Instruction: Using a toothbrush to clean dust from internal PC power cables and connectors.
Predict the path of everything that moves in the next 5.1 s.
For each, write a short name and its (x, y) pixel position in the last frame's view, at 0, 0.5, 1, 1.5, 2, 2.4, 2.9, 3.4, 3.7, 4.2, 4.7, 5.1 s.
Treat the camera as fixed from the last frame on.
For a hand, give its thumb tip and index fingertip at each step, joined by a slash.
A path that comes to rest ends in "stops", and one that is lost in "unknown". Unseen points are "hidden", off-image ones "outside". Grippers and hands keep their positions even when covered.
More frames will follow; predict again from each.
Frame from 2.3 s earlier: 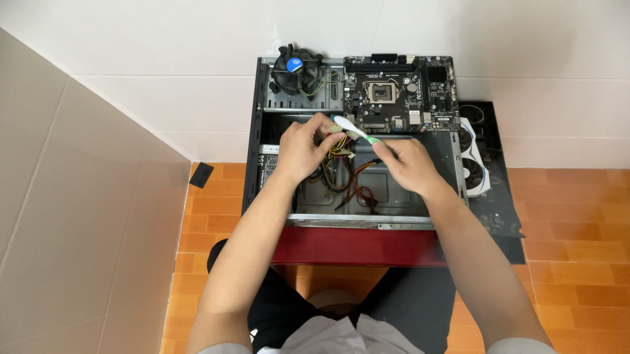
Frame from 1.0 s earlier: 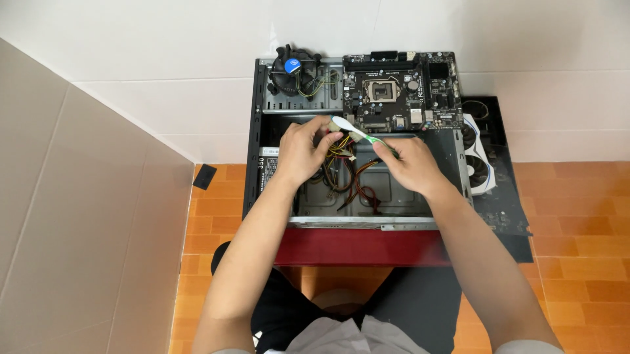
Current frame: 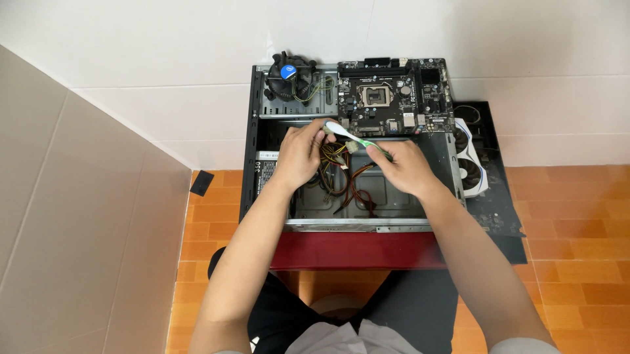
green and white toothbrush: (362, 143) (354, 151) (371, 138) (378, 126) (377, 126) (371, 132) (361, 142) (362, 141) (366, 139) (368, 132) (363, 143) (368, 134)
bundle of multicolored power cables with connectors: (335, 163) (342, 176) (352, 168) (349, 164) (338, 153) (336, 153) (331, 158) stops
left hand: (321, 133)/(335, 128) (346, 152)/(352, 138) (353, 162)/(350, 156) (346, 151)/(345, 154) (328, 135)/(330, 140) (325, 130)/(327, 138) (322, 129)/(327, 133) stops
right hand: (368, 148)/(390, 170) (355, 168)/(363, 168) (367, 149)/(379, 163) (378, 141)/(381, 151) (383, 136)/(382, 155) (378, 143)/(378, 161) (368, 149)/(376, 167) (370, 149)/(375, 169) (375, 146)/(376, 167) (375, 143)/(378, 163) (371, 151)/(379, 172) (376, 143)/(380, 166)

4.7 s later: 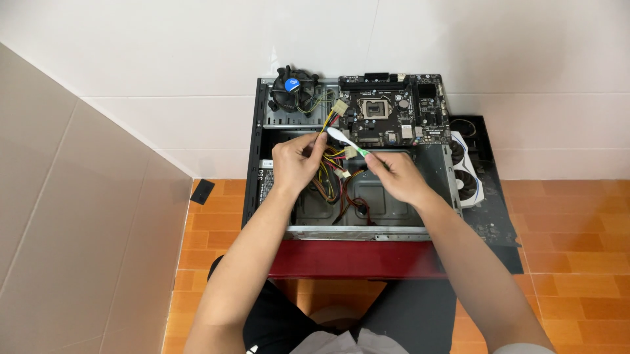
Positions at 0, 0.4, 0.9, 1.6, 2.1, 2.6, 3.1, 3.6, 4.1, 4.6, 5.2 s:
green and white toothbrush: (360, 150) (366, 142) (360, 152) (359, 153) (364, 145) (359, 151) (360, 148) (364, 144) (358, 150) (364, 145) (373, 138)
bundle of multicolored power cables with connectors: (332, 163) (332, 164) (330, 164) (330, 163) (331, 162) (330, 163) (331, 162) (330, 162) (328, 162) (339, 169) (344, 175)
left hand: (321, 136)/(324, 138) (321, 135)/(324, 138) (320, 135)/(325, 138) (317, 135)/(323, 137) (319, 135)/(324, 139) (320, 136)/(324, 140) (320, 135)/(325, 139) (319, 136)/(323, 138) (316, 135)/(323, 136) (327, 145)/(330, 131) (339, 166)/(351, 156)
right hand: (368, 158)/(375, 178) (373, 150)/(377, 173) (366, 159)/(377, 181) (365, 159)/(382, 181) (372, 152)/(386, 176) (366, 157)/(379, 181) (368, 156)/(377, 176) (371, 151)/(383, 174) (365, 157)/(376, 177) (359, 167)/(377, 170) (359, 164)/(381, 168)

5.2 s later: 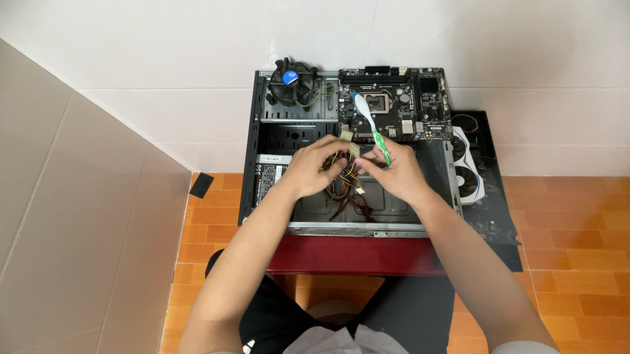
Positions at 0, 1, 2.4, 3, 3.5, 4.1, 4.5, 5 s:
green and white toothbrush: (375, 133) (357, 148) (363, 146) (360, 149) (365, 144) (366, 143) (364, 142) (368, 139)
left hand: (340, 162)/(352, 151) (323, 145)/(322, 129) (322, 144)/(328, 122) (331, 140)/(329, 130) (339, 143)/(328, 137) (340, 143)/(328, 139) (340, 145)/(328, 138) (337, 142)/(331, 143)
right hand: (361, 160)/(383, 164) (364, 157)/(379, 179) (368, 153)/(377, 177) (365, 157)/(385, 179) (371, 151)/(389, 175) stops

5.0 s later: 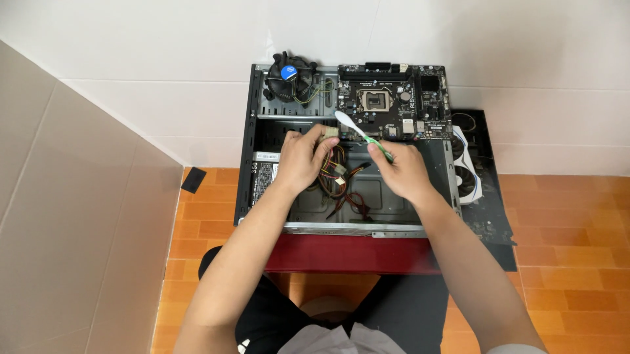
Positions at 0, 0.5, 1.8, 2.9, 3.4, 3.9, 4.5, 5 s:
green and white toothbrush: (367, 139) (366, 142) (386, 127) (396, 124) (370, 147) (374, 148) (367, 152) (364, 154)
bundle of multicolored power cables with connectors: (334, 166) (336, 177) (350, 160) (348, 162) (354, 177) (350, 174) (347, 164) (346, 164)
left hand: (336, 141)/(330, 142) (345, 153)/(346, 155) (333, 161)/(336, 151) (324, 187)/(332, 165) (346, 180)/(354, 167) (348, 162)/(336, 155) (337, 148)/(332, 140) (335, 147)/(330, 139)
right hand: (371, 147)/(387, 171) (364, 156)/(379, 171) (383, 144)/(385, 166) (394, 140)/(397, 162) (383, 167)/(384, 160) (381, 166)/(382, 168) (373, 159)/(390, 183) (370, 161)/(384, 184)

